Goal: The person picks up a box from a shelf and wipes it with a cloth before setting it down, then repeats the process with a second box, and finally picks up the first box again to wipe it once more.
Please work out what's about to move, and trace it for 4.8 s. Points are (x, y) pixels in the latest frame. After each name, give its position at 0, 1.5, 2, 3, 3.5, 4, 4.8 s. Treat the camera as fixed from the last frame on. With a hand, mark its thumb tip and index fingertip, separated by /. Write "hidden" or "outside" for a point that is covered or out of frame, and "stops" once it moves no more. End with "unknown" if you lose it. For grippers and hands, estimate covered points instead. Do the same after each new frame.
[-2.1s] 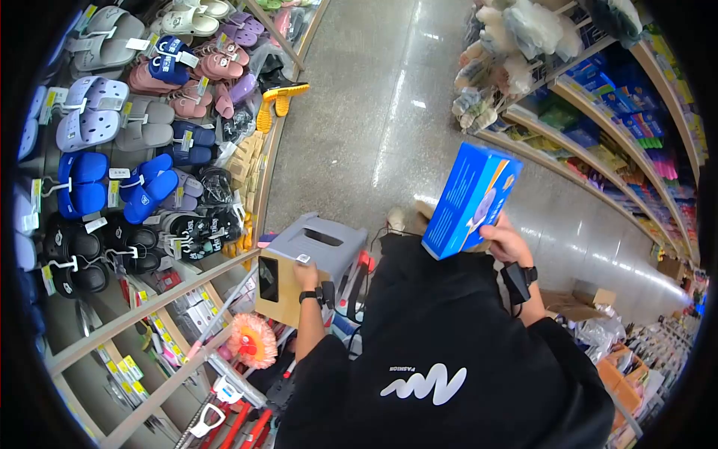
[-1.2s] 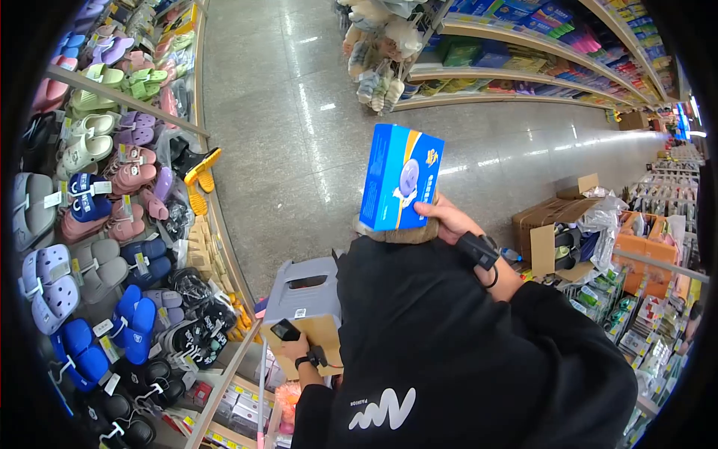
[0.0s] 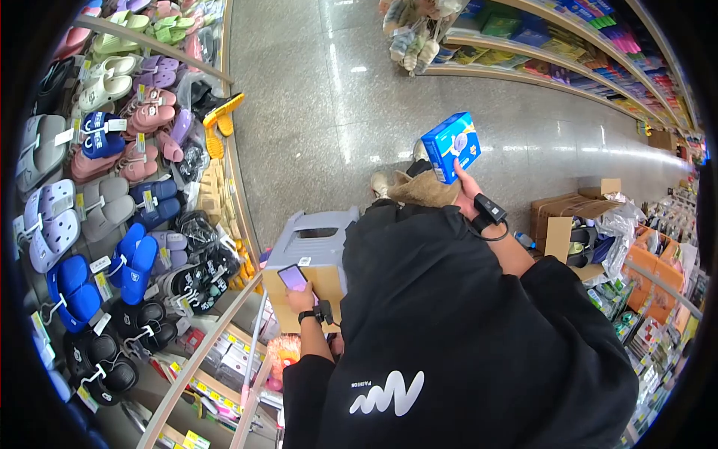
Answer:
blue mosquito-repellent heater box: (451, 146) (351, 137) (277, 146) (326, 169) (345, 228) (413, 135) (600, 90)
brown cloth: (424, 190) (423, 119) (401, 133) (570, 242) (546, 271) (598, 184) (615, 136)
left hand: (310, 283)/(286, 286) (363, 154)/(348, 130) (270, 183)/(295, 139) (338, 295)/(269, 174) (329, 277)/(297, 211) (464, 214)/(364, 102) (599, 65)/(580, 64)
right hand: (456, 160)/(434, 164) (378, 120)/(366, 94) (376, 185)/(357, 173) (576, 226)/(560, 55) (594, 198)/(494, 47) unknown

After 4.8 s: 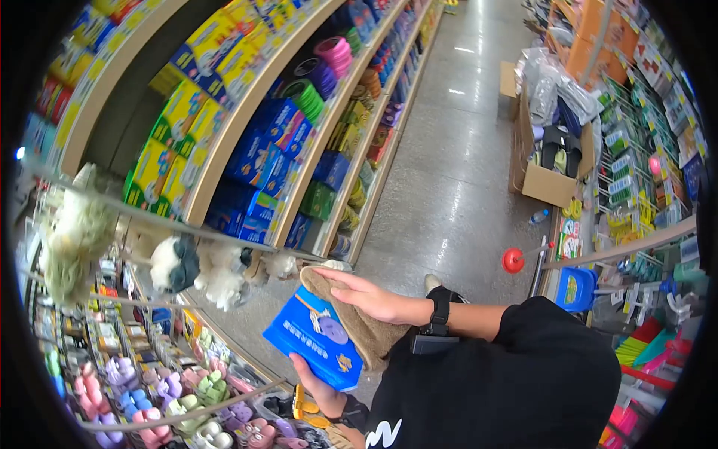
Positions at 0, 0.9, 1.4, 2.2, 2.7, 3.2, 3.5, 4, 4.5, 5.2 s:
blue mosquito-repellent heater box: (314, 338) (364, 159) (344, 135) (330, 137) stops
brown cloth: (359, 320) (430, 146) (433, 99) (424, 93) (429, 131) (443, 188) (433, 229) (435, 245) (431, 242) (431, 232)
left hand: (289, 354)/(302, 328) (346, 155)/(354, 159) (330, 139)/(334, 141) (390, 234)/(390, 242) (379, 265)/(373, 270) (315, 231)/(307, 236) (297, 231)/(270, 223) (300, 233)/(278, 219) (308, 233)/(296, 219) (309, 232)/(294, 229)
right hand: (333, 290)/(315, 270) (434, 128)/(429, 125) (440, 83)/(438, 84) (425, 83)/(418, 78) (446, 130)/(436, 115) (451, 186)/(453, 183) (445, 222)/(448, 221) (444, 243)/(446, 243) (440, 243)/(442, 241) (438, 240)/(440, 244)

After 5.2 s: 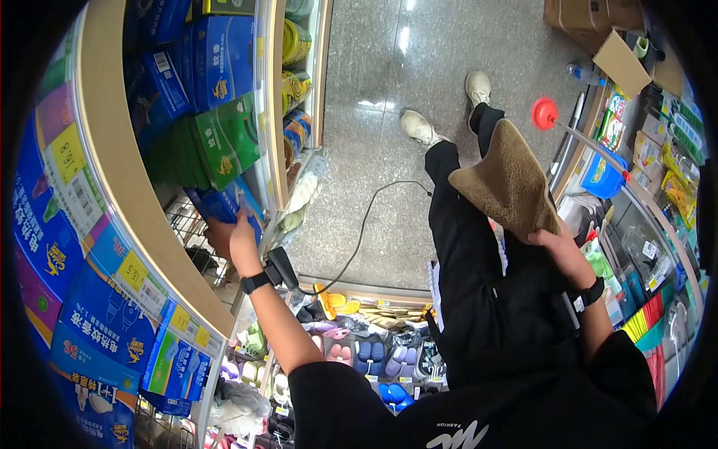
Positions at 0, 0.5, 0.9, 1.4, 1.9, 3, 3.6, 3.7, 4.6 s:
brown cloth: (507, 185) (512, 204) (461, 293) hidden hidden hidden (366, 39) (373, 43) (352, 37)
blue mosquito-repellent heater box: (228, 208) (206, 232) (396, 359) hidden hidden hidden (368, 53) (378, 57) (351, 59)
left hand: (242, 209)/(214, 218) (233, 239)/(210, 250) (428, 339)/(371, 325) outside unknown
right hand: (532, 235)/(527, 224) (533, 265)/(525, 252) (462, 397)/(473, 376) unknown

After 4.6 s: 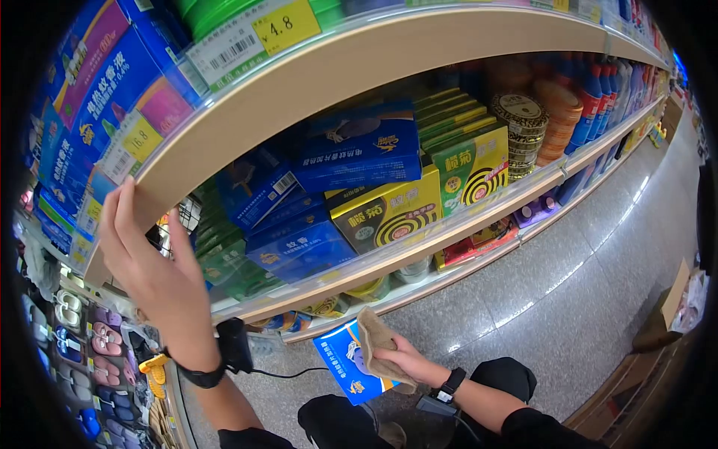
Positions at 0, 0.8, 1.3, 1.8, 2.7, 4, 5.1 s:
blue mosquito-repellent heater box: (357, 146) (357, 146) (357, 146) (357, 146) (374, 145) (269, 172) (254, 184)
blue mosquito-repellent heater box: (256, 186) (261, 170) (260, 176) (262, 183) hidden (275, 216) (275, 216)
left hand: (171, 219)/(142, 179) (305, 192)/(285, 159) (289, 195)/(281, 190) (310, 201)/(302, 190) (384, 193)/(386, 93) (283, 208)/(265, 155) unknown

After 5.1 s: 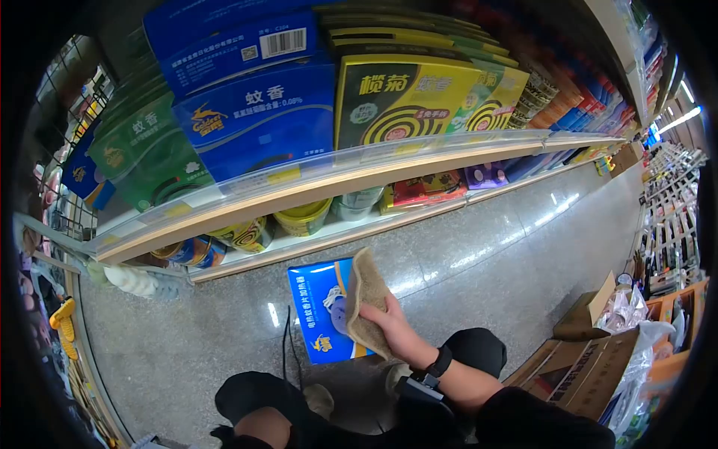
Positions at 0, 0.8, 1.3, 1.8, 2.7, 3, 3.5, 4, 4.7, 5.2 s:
brown cloth: hidden hidden (385, 286) (373, 269) (354, 295) (390, 266) (351, 303) (369, 295) (346, 280) (351, 301)
blue mosquito-repellent heater box: hidden hidden (344, 284) (356, 283) (326, 289) (352, 306) (303, 280) (332, 300) (328, 308) (334, 313)

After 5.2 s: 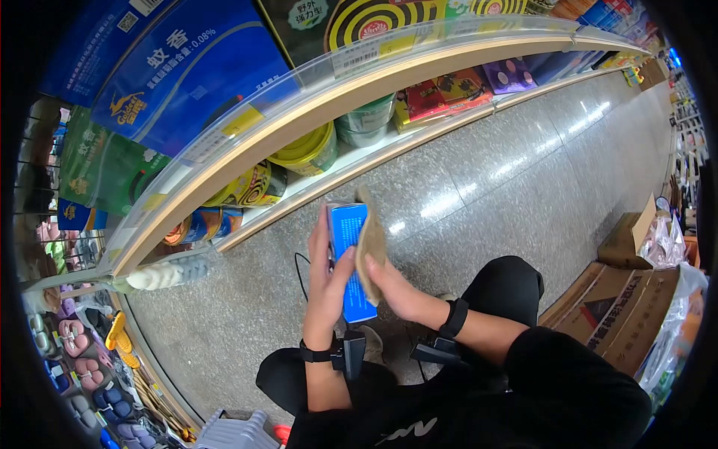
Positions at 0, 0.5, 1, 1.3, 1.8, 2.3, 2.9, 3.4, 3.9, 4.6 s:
brown cloth: (370, 245) (384, 224) (393, 221) (373, 262) (376, 260) (368, 287) (387, 273) (383, 272) (389, 253) (432, 183)
blue mosquito-repellent heater box: (352, 262) (366, 270) (364, 252) (336, 244) (340, 245) (315, 244) (328, 232) (338, 220) (344, 219) (360, 249)
left hand: (344, 249)/(318, 214) (369, 254)/(337, 222) (341, 241)/(342, 245) (311, 240)/(313, 247) (310, 241)/(315, 247) (287, 245)/(290, 242) (305, 243)/(295, 234) (358, 246)/(305, 237) (366, 248)/(321, 232) (360, 275)/(331, 251)
right hand: (361, 259)/(350, 240) (389, 225)/(359, 231) (397, 217)/(361, 226) (370, 258)/(340, 261) (369, 255)/(338, 256) (362, 286)/(337, 282) (357, 310)/(330, 278) (382, 288)/(342, 257) (396, 237)/(360, 228) (431, 211)/(415, 198)

